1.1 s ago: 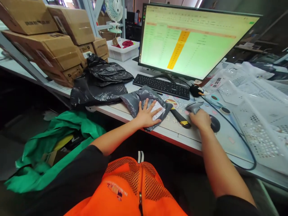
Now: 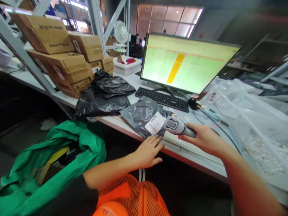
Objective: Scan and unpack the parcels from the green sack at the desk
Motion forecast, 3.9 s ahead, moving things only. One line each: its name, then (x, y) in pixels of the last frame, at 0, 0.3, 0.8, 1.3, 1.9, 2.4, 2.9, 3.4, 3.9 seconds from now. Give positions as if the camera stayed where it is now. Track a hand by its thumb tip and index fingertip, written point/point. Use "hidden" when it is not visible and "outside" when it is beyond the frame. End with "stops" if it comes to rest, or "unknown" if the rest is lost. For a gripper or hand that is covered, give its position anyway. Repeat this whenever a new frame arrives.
grey plastic mailer: (145, 117) (148, 117) (147, 117) (147, 117) (146, 96) (143, 112) (150, 127) (147, 131) (145, 132)
grey barcode scanner: (179, 127) (192, 118) hidden hidden (192, 125) stops
black and yellow utility knife: (182, 130) (182, 130) (182, 130) (182, 130) (195, 122) (161, 132) (181, 131) (184, 134) (184, 134)
left hand: (162, 160)/(165, 142) (151, 142)/(154, 122) (143, 132)/(148, 116) (142, 131)/(147, 116) (129, 88)/(128, 97) (131, 103)/(133, 106) (141, 116)/(139, 114) (154, 128)/(152, 130) (142, 154)/(139, 159)
right hand: (180, 135)/(181, 132) (188, 122)/(191, 122) (177, 109)/(176, 105) (171, 108)/(173, 104) (196, 128)/(191, 120) (167, 133)/(160, 129) (181, 131)/(181, 126) (147, 118)/(146, 113) (147, 113)/(146, 111)

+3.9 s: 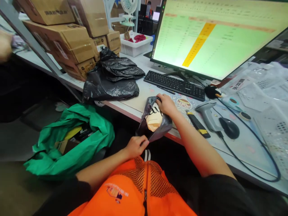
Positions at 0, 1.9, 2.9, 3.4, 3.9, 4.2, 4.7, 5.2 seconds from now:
white and cream product pouch with black lettering: (154, 119) (161, 114) (148, 133) (168, 129) (172, 121) (172, 121) (172, 121) (168, 119)
grey barcode scanner: (208, 115) (208, 115) (208, 115) (206, 112) (214, 105) (185, 131) (211, 111) hidden
left hand: (150, 141)/(147, 145) (154, 127)/(161, 109) (140, 127)/(143, 122) (158, 121)/(163, 107) (159, 109)/(160, 101) (143, 110)/(149, 106) (150, 117)/(159, 113) (149, 109)/(146, 113)

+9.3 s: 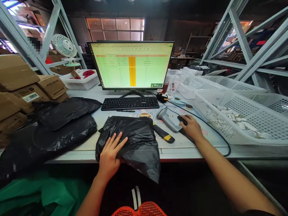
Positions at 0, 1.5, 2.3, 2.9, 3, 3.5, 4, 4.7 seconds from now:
black plastic mailer: (131, 143) (131, 143) (131, 143) (131, 143) (129, 138) (109, 134) (116, 144) (120, 144)
grey barcode scanner: (168, 119) (168, 119) (168, 119) (168, 119) (168, 119) (164, 118) (144, 127) (156, 119)
left hand: (115, 154)/(127, 137) (114, 155)/(128, 138) (116, 155)/(129, 136) (116, 154)/(126, 139) (110, 143)/(118, 132) (97, 123)/(98, 125) (107, 129)/(108, 134) (104, 130)/(102, 136)
right hand: (181, 121)/(179, 116) (181, 121)/(179, 116) (183, 115)/(182, 109) unknown

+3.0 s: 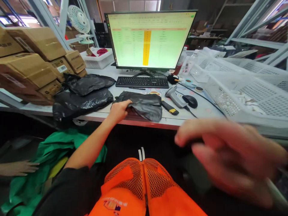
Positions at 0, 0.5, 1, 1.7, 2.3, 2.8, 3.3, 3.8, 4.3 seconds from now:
black plastic mailer: (142, 106) (126, 100) (133, 106) (134, 110) (132, 111) (120, 102) (136, 109) (135, 109) (138, 109)
grey barcode scanner: (176, 98) (173, 95) (161, 73) (167, 88) (154, 89) stops
black and yellow utility knife: (170, 108) (170, 108) (170, 108) (170, 108) (170, 108) (167, 106) (161, 87) (159, 101) (162, 103)
left hand: (126, 109)/(132, 103) (117, 92)/(117, 95) (125, 95)/(124, 102) (121, 99)/(119, 105) (119, 99)/(118, 105) (114, 93)/(114, 91) (132, 124)/(139, 124) (133, 123)/(142, 119) (134, 106)/(135, 102)
right hand: (191, 137)/(181, 111) (170, 101)/(176, 98) (170, 91)/(176, 90) (171, 96)/(177, 97) (155, 88)/(156, 85) (162, 104)/(162, 99) (166, 87)/(161, 84) (161, 101)/(156, 101) (160, 97)/(159, 93)

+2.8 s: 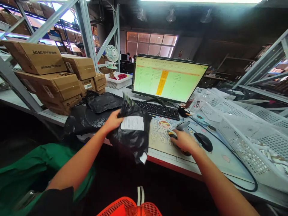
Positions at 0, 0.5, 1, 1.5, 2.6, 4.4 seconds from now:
black plastic mailer: (131, 129) (145, 139) (144, 138) (147, 139) (138, 155) hidden
white and cream product pouch: hidden hidden hidden hidden (129, 148) (124, 125)
black and yellow utility knife: (177, 141) (177, 124) (171, 135) (173, 138) (182, 144) (182, 144)
left hand: (127, 118)/(127, 115) (137, 155)/(145, 157) (138, 154)/(149, 151) (143, 134)/(145, 130) (131, 157)/(132, 156) (124, 133)/(126, 137)
right hand: (171, 137)/(171, 131) (181, 125)/(174, 119) (172, 135)/(166, 133) (171, 131)/(170, 125) (139, 127)/(140, 133) unknown

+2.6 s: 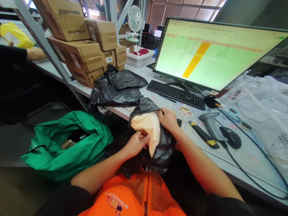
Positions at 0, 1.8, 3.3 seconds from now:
white and cream product pouch: (148, 128) (144, 106) (149, 108)
grey barcode scanner: (212, 125) (212, 125) (207, 119)
left hand: (150, 136)/(149, 135) (144, 113)/(145, 117) (140, 98)/(137, 90)

